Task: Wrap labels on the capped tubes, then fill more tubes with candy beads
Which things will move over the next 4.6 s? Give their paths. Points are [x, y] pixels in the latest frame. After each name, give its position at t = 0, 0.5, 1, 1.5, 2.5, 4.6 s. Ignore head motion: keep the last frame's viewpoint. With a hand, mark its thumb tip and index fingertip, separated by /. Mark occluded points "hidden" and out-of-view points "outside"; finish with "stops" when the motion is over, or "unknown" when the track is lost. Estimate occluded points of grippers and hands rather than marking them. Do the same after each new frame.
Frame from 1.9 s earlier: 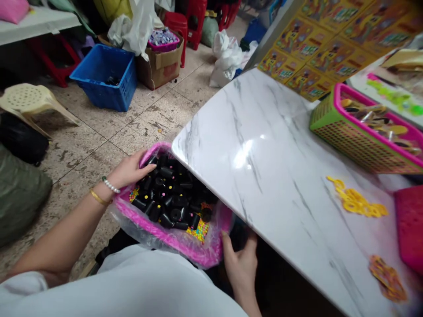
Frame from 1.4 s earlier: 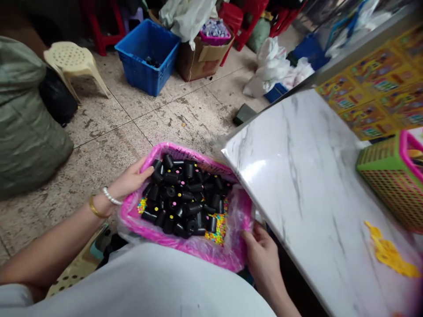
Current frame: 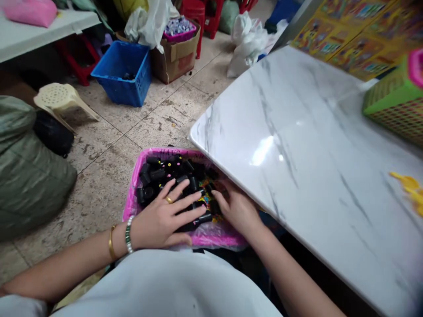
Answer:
left hand: [192, 238]/[202, 210] [208, 227]/[214, 207] [218, 197]/[215, 193] [221, 204]/[218, 202] [213, 190]/[214, 189] [210, 193]/[213, 196]
right hand: [212, 189]/[214, 178] [220, 212]/[214, 202] [222, 194]/[221, 183] [233, 208]/[230, 200] [226, 213]/[223, 199] [223, 212]/[221, 200]

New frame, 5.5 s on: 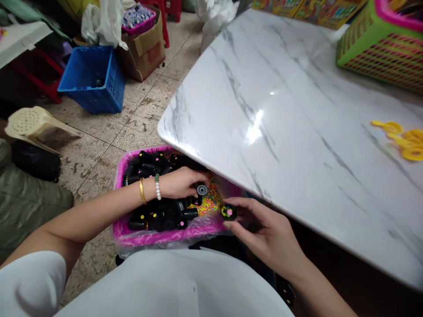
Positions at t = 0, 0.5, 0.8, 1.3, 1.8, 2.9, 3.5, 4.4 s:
black tube with pink dot: [229, 212] [221, 208] [219, 197] [224, 198] hidden [223, 205] [235, 200] [338, 93]
black tube with pink dot: [202, 189] [202, 190] [203, 190] [204, 190] hidden [204, 198] [212, 194] [296, 86]
right hand: [227, 219]/[227, 203] [223, 211]/[217, 198] [220, 203]/[217, 187] [226, 203]/[221, 189] [216, 197]/[206, 194] [225, 210]/[218, 196] [233, 208]/[230, 191] [332, 95]/[342, 89]

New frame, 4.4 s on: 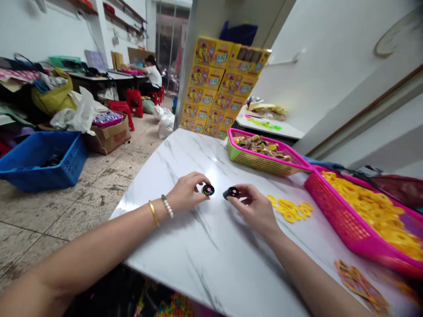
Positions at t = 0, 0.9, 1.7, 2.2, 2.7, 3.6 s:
green and pink basket of wrapped tubes: [266, 154] [266, 154] [266, 154] [266, 154] [266, 154] [232, 147]
black tube with pink dot: [231, 193] [220, 204] [219, 203] [215, 202] [220, 203] [215, 204]
black tube with pink dot: [208, 189] [206, 199] [207, 200] [203, 198] [205, 198] [209, 199]
left hand: [207, 197]/[212, 190] [204, 201]/[217, 196] [206, 205]/[214, 198] [203, 205]/[212, 199] [206, 207]/[210, 198] [211, 209]/[211, 193]
right hand: [228, 196]/[231, 190] [217, 210]/[213, 200] [216, 209]/[212, 198] [214, 209]/[211, 199] [225, 200]/[223, 186] [225, 152]/[226, 152]

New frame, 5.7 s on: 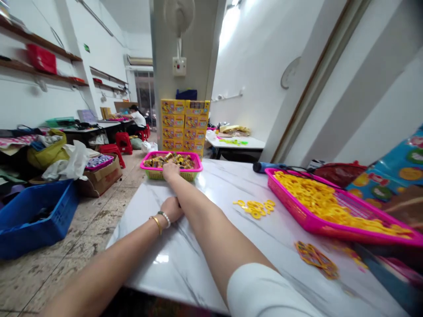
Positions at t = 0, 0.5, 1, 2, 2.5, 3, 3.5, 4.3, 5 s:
green and pink basket of wrapped tubes: [171, 166] [179, 163] [184, 169] stops
black tube with pink dot: [192, 216] [192, 216] [192, 216] [211, 194] [222, 188] [223, 196] stops
black tube with pink dot: hidden [186, 206] [181, 204] [204, 195] [216, 188] [216, 195] stops
left hand: [187, 205]/[185, 208] [189, 212]/[187, 210] [182, 209]/[180, 207] [207, 200]/[202, 200] [218, 194]/[213, 192] [200, 217]/[196, 214] outside outside outside
right hand: [164, 172]/[166, 167] [169, 168]/[172, 164] [196, 201]/[194, 184] [210, 198]/[212, 198] [218, 194]/[223, 196] [225, 222]/[226, 213] outside outside outside

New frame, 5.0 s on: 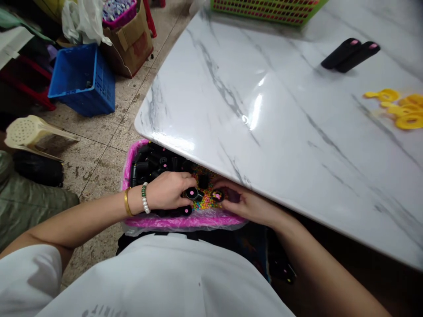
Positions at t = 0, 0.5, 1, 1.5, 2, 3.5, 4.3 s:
pink plastic-lined basket of tubes and candy beads: [184, 188] [184, 188] [184, 188] [184, 188] [184, 188] [174, 189] [174, 189]
black tube with pink dot: [218, 195] [217, 194] [217, 189] [215, 198] [212, 193] [349, 70] [349, 70]
black tube with pink dot: [190, 193] [192, 192] [193, 191] [194, 189] [195, 198] [356, 56] [356, 56]
left hand: [191, 199]/[192, 190] [196, 195]/[195, 194] [197, 194]/[194, 194] [187, 192]/[194, 186] [185, 199]/[192, 202] unknown
right hand: [221, 201]/[212, 192] [220, 199]/[210, 189] [220, 187]/[205, 182] [214, 203]/[208, 191] [211, 199]/[205, 188] [211, 211]/[202, 204] [212, 190]/[204, 190]

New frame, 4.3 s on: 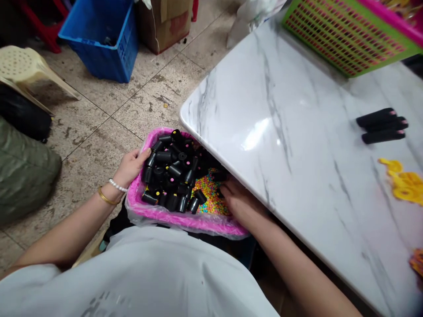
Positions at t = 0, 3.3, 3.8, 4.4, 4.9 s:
pink plastic-lined basket of tubes and candy beads: [187, 185] hidden hidden [161, 182] [161, 182]
black tube with pink dot: [219, 177] outside [422, 125] hidden hidden
small pile of yellow plastic rings: [405, 183] [405, 183] [408, 165] hidden hidden
right hand: [223, 197]/[214, 194] outside [419, 163]/outside [190, 200]/[181, 194] [196, 186]/[191, 183]

